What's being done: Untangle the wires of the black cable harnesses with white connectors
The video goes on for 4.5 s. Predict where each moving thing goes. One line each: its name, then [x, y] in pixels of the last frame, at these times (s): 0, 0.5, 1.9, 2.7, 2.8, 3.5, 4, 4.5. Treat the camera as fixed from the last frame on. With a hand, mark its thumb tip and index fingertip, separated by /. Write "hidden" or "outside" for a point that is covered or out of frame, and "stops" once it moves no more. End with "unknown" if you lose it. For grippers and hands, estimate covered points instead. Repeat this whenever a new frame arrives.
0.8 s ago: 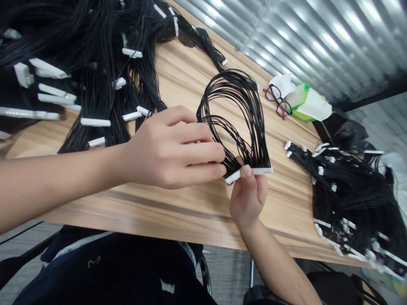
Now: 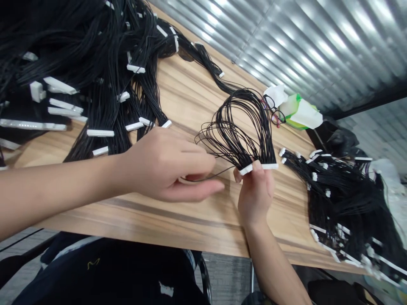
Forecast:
black cable harness with white connectors: [242, 134] [236, 135] [196, 146] [229, 137] [228, 137] [222, 139] [237, 138] [220, 144]
left hand: [218, 173]/[189, 175] [212, 141]/[208, 143] [221, 166]/[221, 173] [221, 164]/[219, 178] [221, 168]/[218, 180] [220, 182]/[200, 169] [206, 141]/[207, 138] [219, 139]/[200, 135]
right hand: [251, 157]/[246, 170] [244, 164]/[237, 175] [215, 194]/[209, 213] [241, 174]/[225, 184] [239, 174]/[223, 184] [231, 167]/[219, 180] [251, 165]/[237, 173] [231, 180]/[215, 189]

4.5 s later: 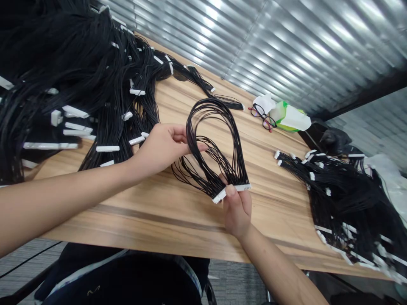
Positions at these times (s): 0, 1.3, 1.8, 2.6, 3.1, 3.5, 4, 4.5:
black cable harness with white connectors: [214, 151] [177, 184] [170, 180] [242, 139] [233, 140] [229, 142] [227, 141] [225, 141]
left hand: [213, 147]/[196, 145] [216, 187]/[206, 191] [210, 185]/[200, 187] [198, 150]/[204, 119] [212, 168]/[223, 178] [212, 167]/[218, 180] [216, 172]/[218, 182] [217, 195]/[186, 190]
right hand: [227, 183]/[214, 193] [213, 201]/[211, 227] unknown

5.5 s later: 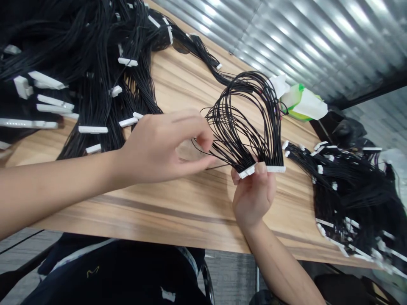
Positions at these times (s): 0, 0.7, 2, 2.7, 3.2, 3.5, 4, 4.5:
black cable harness with white connectors: [245, 125] [230, 129] [230, 128] [224, 125] [206, 133] [219, 123] [245, 124] [236, 124]
left hand: [214, 153]/[204, 151] [209, 160]/[219, 167] [205, 142]/[197, 140] [209, 125]/[210, 131] [212, 137]/[211, 143] [205, 129]/[203, 128] [200, 138]/[213, 110] [222, 156]/[223, 167]
right hand: [259, 158]/[250, 162] [242, 166]/[227, 170] [243, 158]/[232, 166] [234, 164]/[220, 178] unknown

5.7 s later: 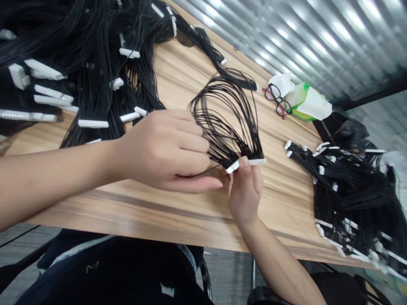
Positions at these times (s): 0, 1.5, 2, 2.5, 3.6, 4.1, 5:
black cable harness with white connectors: [229, 125] [183, 147] [181, 143] [178, 142] [172, 146] [174, 145] [240, 116]
left hand: [222, 178]/[184, 172] [210, 152]/[213, 164] [217, 156]/[210, 154] [222, 151]/[206, 149] [220, 168]/[205, 166] [216, 157]/[212, 161] [226, 157]/[226, 162]
right hand: [243, 156]/[233, 165] [218, 176]/[202, 197] [220, 176]/[209, 190] [214, 176]/[202, 200] unknown

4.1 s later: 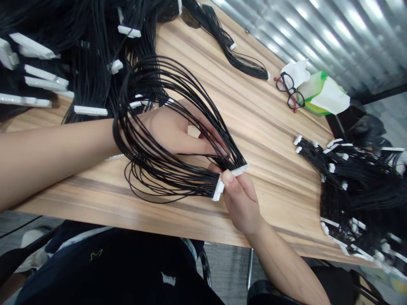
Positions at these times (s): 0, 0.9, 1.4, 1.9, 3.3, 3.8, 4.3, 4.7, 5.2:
black cable harness with white connectors: [177, 136] [252, 103] [248, 107] [229, 114] [250, 112] [245, 111] [232, 117] [232, 111] [225, 115]
left hand: [221, 149]/[217, 154] [234, 149]/[232, 155] [236, 150]/[225, 159] [224, 154]/[205, 156] [218, 155]/[236, 151] [226, 152]/[231, 159] [218, 158]/[211, 162] [221, 224]/[182, 199] [227, 148]/[225, 149]
right hand: [224, 167]/[206, 183] [256, 158]/[239, 161] [251, 158]/[234, 164] [238, 155]/[227, 169] [261, 157]/[243, 161] [256, 162]/[235, 166] [236, 165]/[223, 169] [252, 152]/[235, 163] [237, 162]/[219, 169]

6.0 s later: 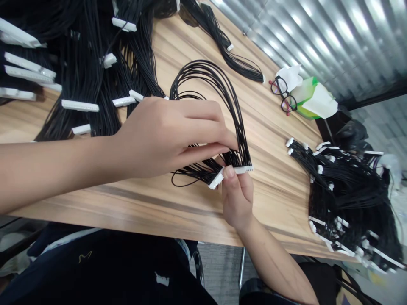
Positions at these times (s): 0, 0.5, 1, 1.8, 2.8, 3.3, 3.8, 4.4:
black cable harness with white connectors: [211, 124] [226, 116] [225, 118] [221, 116] [227, 113] [198, 156] [219, 118] [224, 122]
left hand: [226, 145]/[231, 149] [223, 146]/[216, 154] [227, 154]/[218, 156] [224, 166]/[197, 163] [218, 121]/[203, 122] [222, 141]/[223, 146] [226, 148]/[221, 151] [227, 152]/[213, 155]
right hand: [226, 166]/[208, 178] [238, 163]/[217, 175] [233, 165]/[213, 166] [235, 156]/[222, 171] [234, 159]/[220, 172] [217, 168]/[202, 185] unknown

